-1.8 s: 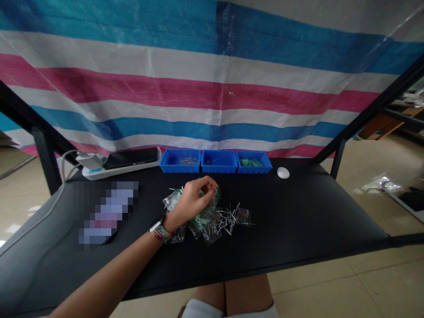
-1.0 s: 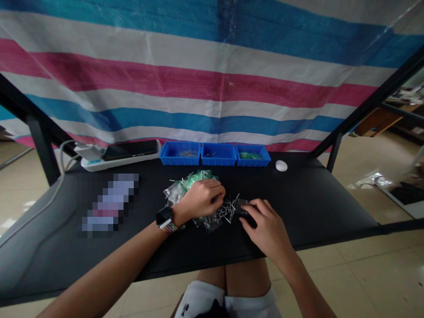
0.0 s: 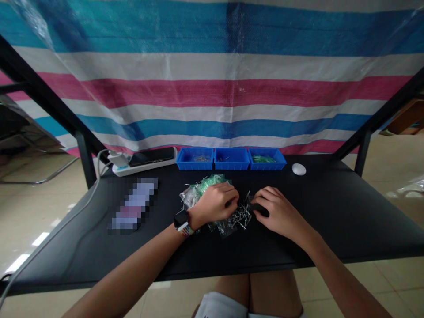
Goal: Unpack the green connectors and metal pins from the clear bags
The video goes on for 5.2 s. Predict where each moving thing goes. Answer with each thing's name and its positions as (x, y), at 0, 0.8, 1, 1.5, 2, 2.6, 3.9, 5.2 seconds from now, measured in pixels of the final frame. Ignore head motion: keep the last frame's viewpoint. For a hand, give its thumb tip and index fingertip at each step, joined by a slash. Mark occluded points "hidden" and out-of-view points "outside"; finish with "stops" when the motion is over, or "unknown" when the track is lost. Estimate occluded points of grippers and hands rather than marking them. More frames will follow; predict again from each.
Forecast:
small clear bag of metal pins: (256, 208) (243, 182) (243, 185) (240, 185) (240, 186) (243, 182) (241, 187) hidden
left hand: (235, 200)/(236, 204) (241, 195)/(239, 181) (240, 189)/(236, 176) (238, 187)/(233, 175) (238, 185)/(233, 190) (239, 185)/(237, 191) (240, 191)/(236, 198) (236, 193)/(234, 195)
right hand: (256, 207)/(252, 206) (249, 178)/(249, 181) (249, 182)/(249, 184) (243, 188)/(242, 188) (244, 188)/(241, 186) (250, 184)/(248, 167) (243, 189)/(241, 187) (231, 143)/(222, 148)

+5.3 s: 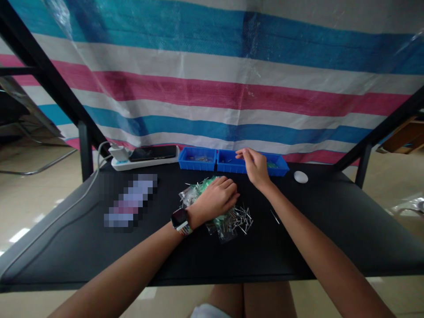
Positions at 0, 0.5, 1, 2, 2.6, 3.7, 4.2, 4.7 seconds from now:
single metal pin: (275, 217) (272, 213) (238, 187) (236, 181) (238, 179) (238, 179) (238, 178) hidden
left hand: (239, 195)/(235, 197) (237, 191)/(234, 195) (237, 189)/(234, 196) (230, 179)/(227, 187) (231, 180)/(228, 182) (233, 180)/(230, 181) (231, 181)/(230, 179) (228, 182)/(230, 183)
right hand: (244, 149)/(236, 156) (271, 219)/(274, 219) (239, 189)/(240, 190) (239, 181)/(241, 181) (243, 175)/(241, 180) (243, 176)/(242, 176) (242, 177)/(245, 178) (247, 167)/(243, 164)

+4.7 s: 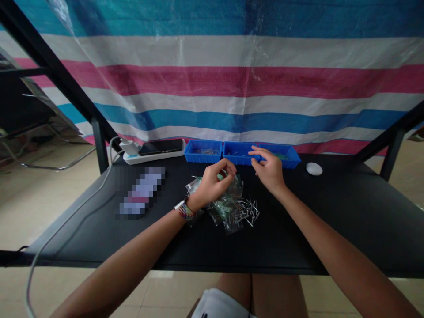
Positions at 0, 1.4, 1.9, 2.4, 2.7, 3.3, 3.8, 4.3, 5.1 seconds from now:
small clear bag of metal pins: hidden (236, 162) (234, 163) (239, 171) (238, 168) (233, 166) (233, 160) (209, 152) hidden
left hand: (233, 174)/(235, 175) (237, 167)/(232, 170) (229, 162)/(226, 174) (233, 162)/(233, 179) (237, 165)/(233, 172) (226, 155)/(225, 178) (232, 160)/(230, 165) (200, 149)/(202, 150) (219, 159)/(218, 156)
right hand: (253, 158)/(249, 155) (241, 166)/(244, 165) (237, 169)/(240, 165) (243, 168)/(244, 170) (249, 161)/(246, 157) (240, 166)/(239, 166) (245, 164)/(240, 162) (236, 178)/(232, 177) (234, 176)/(232, 168)

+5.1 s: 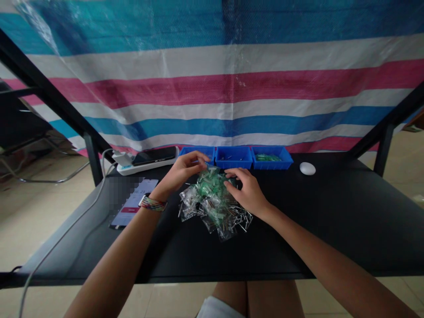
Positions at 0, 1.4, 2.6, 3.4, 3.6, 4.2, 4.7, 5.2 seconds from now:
clear bag of green connectors: (215, 176) (229, 166) (222, 175) (230, 169) (274, 133) (267, 158) stops
small clear bag of metal pins: hidden hidden hidden hidden hidden (227, 183) (226, 179) (224, 174)
left hand: (210, 167)/(209, 163) (219, 172)/(217, 183) (214, 168)/(217, 187) (221, 173)/(222, 175) (216, 169)/(222, 173) (215, 183)/(223, 182) (221, 179)/(223, 178) (222, 177)/(220, 179)
right hand: (226, 183)/(223, 175) (232, 170)/(231, 171) (229, 174)/(227, 174) (235, 167)/(233, 164) (278, 144)/(274, 133) (233, 179)/(232, 180) (230, 174)/(233, 176) (226, 178)/(229, 176)

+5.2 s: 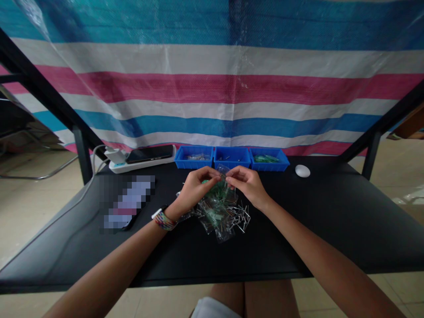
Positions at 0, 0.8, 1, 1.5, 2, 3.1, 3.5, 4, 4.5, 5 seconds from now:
small clear bag of metal pins: (224, 174) (223, 177) (222, 176) (222, 176) (203, 155) (198, 157) stops
small clear bag of metal pins: hidden hidden hidden hidden (227, 189) (224, 179) (223, 178) (221, 180) (224, 178) (220, 180)
left hand: (222, 177)/(219, 179) (221, 177)/(219, 174) (224, 179)/(222, 176) (215, 169)/(218, 186) (202, 162)/(201, 160) (223, 183)/(219, 184) (223, 181)/(220, 181) (217, 171)/(219, 190) (221, 177)/(219, 182) (218, 173)/(214, 190)
right hand: (225, 178)/(228, 177) (230, 173)/(226, 169) (224, 179)/(224, 176) (230, 176)/(226, 177) (228, 186)/(227, 184) (228, 178)/(229, 173) (224, 182)/(225, 179) (227, 179)/(223, 175) (232, 174)/(228, 165) (223, 181)/(225, 179)

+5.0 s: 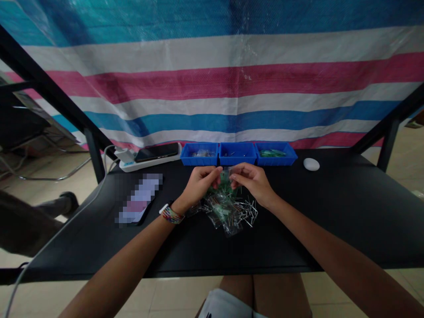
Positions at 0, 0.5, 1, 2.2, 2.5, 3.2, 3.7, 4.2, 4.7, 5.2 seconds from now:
small clear bag of metal pins: (226, 175) (228, 170) (204, 154) hidden hidden hidden hidden hidden hidden hidden
clear bag of green connectors: hidden hidden (219, 181) (220, 175) (222, 172) (228, 175) (230, 172) (228, 171) (229, 167) (253, 146)
left hand: (224, 168)/(220, 186) (227, 173)/(225, 176) (200, 154)/(199, 153) (216, 164)/(214, 158) (217, 163)/(211, 159) (214, 160)/(217, 181) (226, 170)/(219, 178) (218, 162)/(217, 184) (226, 170)/(224, 174) (224, 167)/(224, 172)
right hand: (229, 176)/(231, 174) (236, 175)/(228, 176) (237, 174)/(231, 174) (228, 180)/(227, 172) (229, 177)/(228, 171) (239, 172)/(234, 172) (241, 169)/(234, 166) (233, 170)/(234, 170) (237, 169)/(233, 155) (259, 148)/(255, 143)

